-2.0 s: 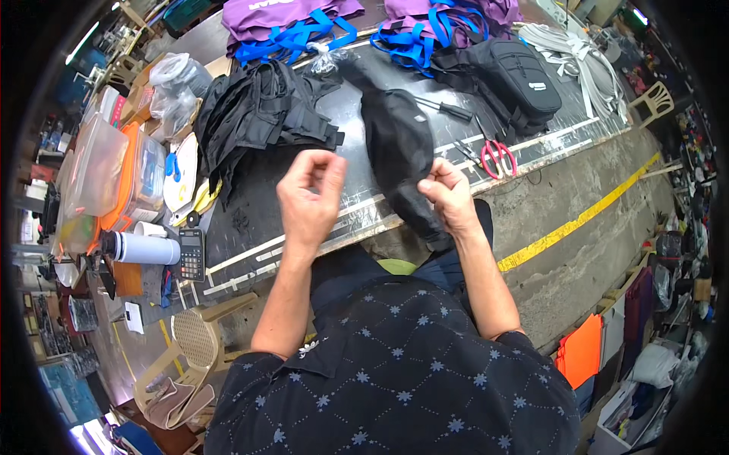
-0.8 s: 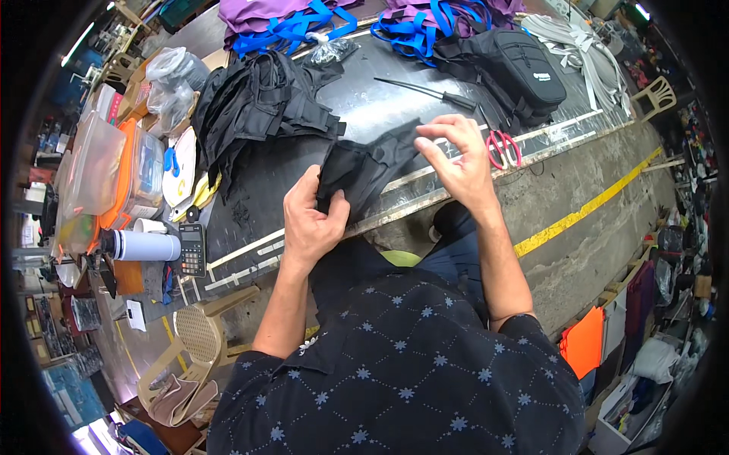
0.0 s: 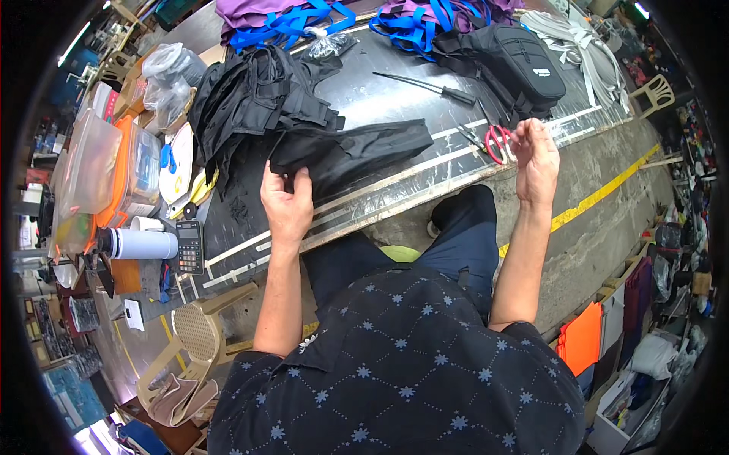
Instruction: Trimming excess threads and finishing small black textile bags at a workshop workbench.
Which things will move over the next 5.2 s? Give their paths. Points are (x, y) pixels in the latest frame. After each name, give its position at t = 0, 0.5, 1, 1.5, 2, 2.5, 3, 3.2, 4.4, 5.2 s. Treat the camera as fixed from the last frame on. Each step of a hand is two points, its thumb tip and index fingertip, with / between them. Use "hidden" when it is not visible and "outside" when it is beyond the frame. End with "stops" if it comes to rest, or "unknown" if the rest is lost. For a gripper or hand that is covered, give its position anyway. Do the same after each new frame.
small black Yamaha zip bag: (342, 154) (363, 146) (335, 157) (337, 164) (356, 132) (365, 140) (344, 147) (351, 157) (322, 164) (325, 186)
left hand: (309, 165)/(300, 151) (350, 161)/(352, 145) (247, 178)/(253, 180) (249, 198)/(232, 174) (351, 150)/(355, 148) (359, 172)/(350, 150) (368, 195)/(362, 170) (330, 187)/(324, 173) (291, 178)/(315, 153) (330, 195)/(327, 159)
right hand: (529, 125)/(518, 124) (390, 173)/(387, 174) (392, 157)/(380, 170) (395, 151)/(390, 166) (384, 174)/(388, 164) (400, 165)/(414, 163) (382, 181)/(385, 161) (402, 157)/(404, 145) (333, 270)/(331, 255) (421, 188)/(427, 190)

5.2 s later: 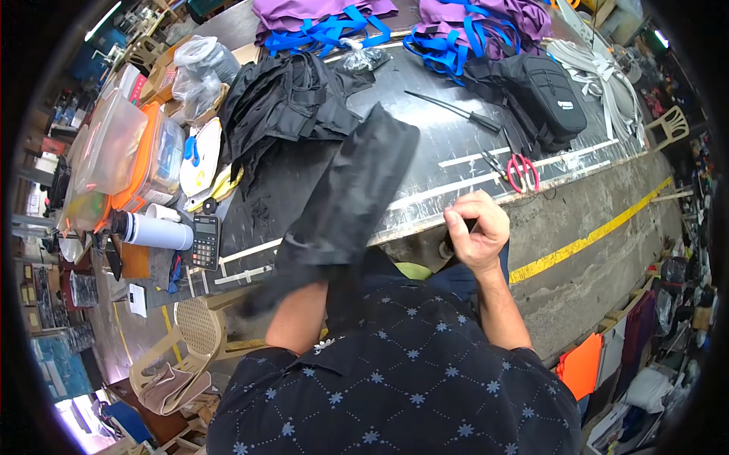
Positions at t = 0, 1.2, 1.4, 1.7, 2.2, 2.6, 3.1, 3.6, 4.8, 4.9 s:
small black Yamaha zip bag: (351, 199) (362, 205) (366, 206) (373, 180) (352, 172) (393, 201) (400, 231) (369, 212) (377, 178) (392, 188)
left hand: (355, 208)/(356, 173) (388, 217)/(383, 178) (391, 212)/(390, 174) (387, 199)/(390, 166) (391, 177)/(391, 148) (428, 188)/(428, 158) (445, 212)/(445, 176) (447, 153)/(436, 120) (410, 173)/(412, 160) (440, 174)/(437, 170)
right hand: (446, 210)/(452, 213) (450, 207)/(456, 213) (455, 207)/(461, 213) (488, 196)/(478, 198) (490, 192)/(478, 200) (484, 179)/(496, 146) (460, 167)/(458, 163) (424, 174)/(398, 163) (386, 228)/(400, 198) (415, 175)/(437, 183)

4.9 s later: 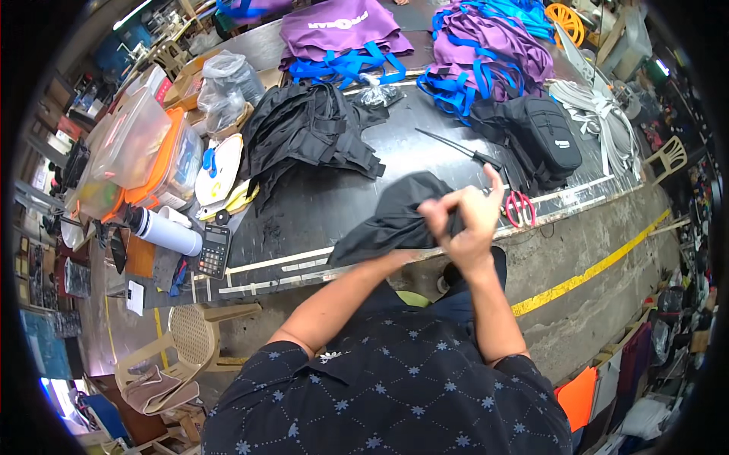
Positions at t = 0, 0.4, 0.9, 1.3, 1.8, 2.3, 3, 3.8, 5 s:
small black Yamaha zip bag: (401, 216) (430, 221) (438, 176) (437, 179) (435, 203) (436, 196) (427, 214) (409, 255) (428, 262)
left hand: (444, 207)/(442, 203) (448, 257)/(454, 246) (456, 203)/(443, 197) (459, 204)/(438, 203) (427, 250)/(411, 242) (415, 231)/(426, 246) (430, 275)/(413, 317) (411, 207)/(403, 220) (397, 214)/(414, 220)
right hand: (423, 204)/(442, 212) (455, 173)/(452, 188) (495, 160)/(474, 167) (496, 164)/(473, 182) (487, 149)/(476, 174) (470, 137)/(452, 157) (463, 157)/(456, 162) (434, 210)/(429, 213) (466, 199)/(449, 206)

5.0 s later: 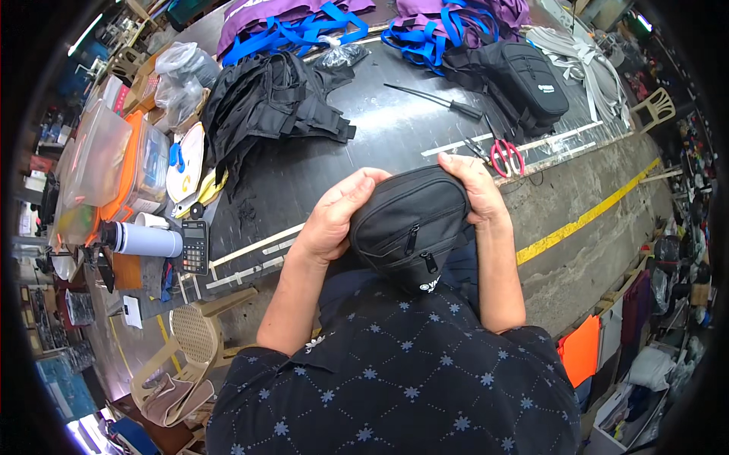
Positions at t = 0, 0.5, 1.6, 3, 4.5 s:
small black Yamaha zip bag: (410, 225) (436, 195) (345, 146) (395, 234) (361, 210)
left hand: (369, 178)/(389, 182) (397, 214)/(414, 201) (333, 157)/(350, 123) (410, 235)/(420, 203) (364, 197)/(365, 174)
right hand: (444, 152)/(427, 162) (331, 227)/(343, 214) (389, 210)/(389, 208) (403, 148)/(393, 160) (442, 150)/(422, 154)

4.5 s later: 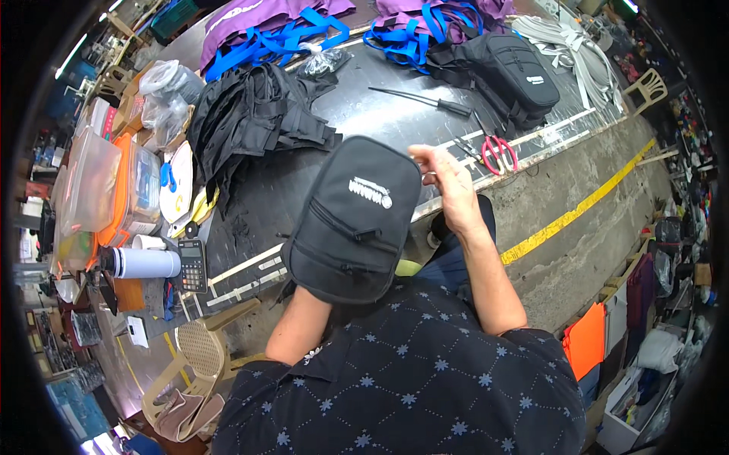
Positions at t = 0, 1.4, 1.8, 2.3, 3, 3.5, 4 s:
small black Yamaha zip bag: (353, 220) (339, 165) (334, 157) (328, 157) (337, 155) (354, 153) (372, 140)
left hand: (355, 206)/(355, 182) (317, 169)/(340, 153) (311, 168)/(340, 145) (351, 188)/(363, 165) (351, 177)/(363, 154) (382, 226)/(393, 203) (369, 182)/(363, 169)
right hand: (430, 154)/(411, 159) (427, 177)/(407, 185) (428, 170)/(403, 166) (389, 211)/(373, 199) (438, 161)/(397, 169) (410, 166)/(396, 146) (380, 176)/(375, 169)

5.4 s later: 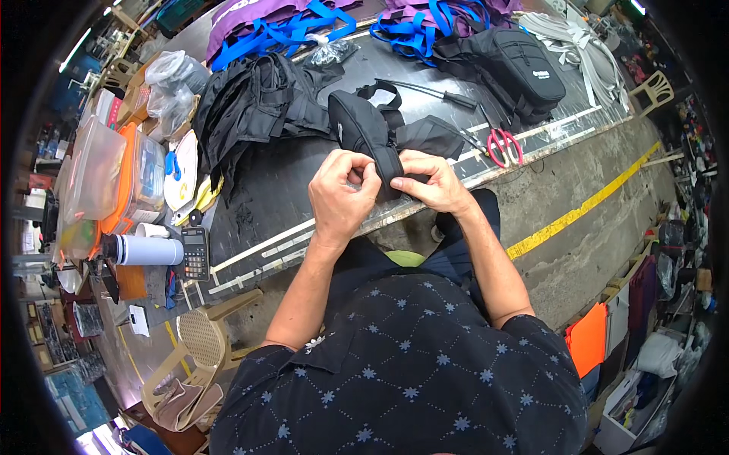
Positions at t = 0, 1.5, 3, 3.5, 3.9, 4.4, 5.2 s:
small black Yamaha zip bag: (370, 136) (381, 216) (372, 130) (369, 128) (369, 126) (357, 154) (357, 154)
small metal thread snips: (474, 141) (474, 141) (474, 141) (474, 141) (474, 141) (460, 151) (436, 168)
left hand: (369, 166)/(367, 163) (354, 159)/(358, 154) (387, 145)/(382, 134) (376, 143)/(374, 124) (387, 137)/(386, 137) (407, 151)/(404, 151) (407, 162)/(402, 160)
right hand: (394, 186)/(387, 179) (398, 160)/(391, 152) (416, 144)/(407, 129) (391, 152)/(384, 126) (404, 155)/(394, 136) (453, 146)/(454, 135) (432, 172)/(438, 160)

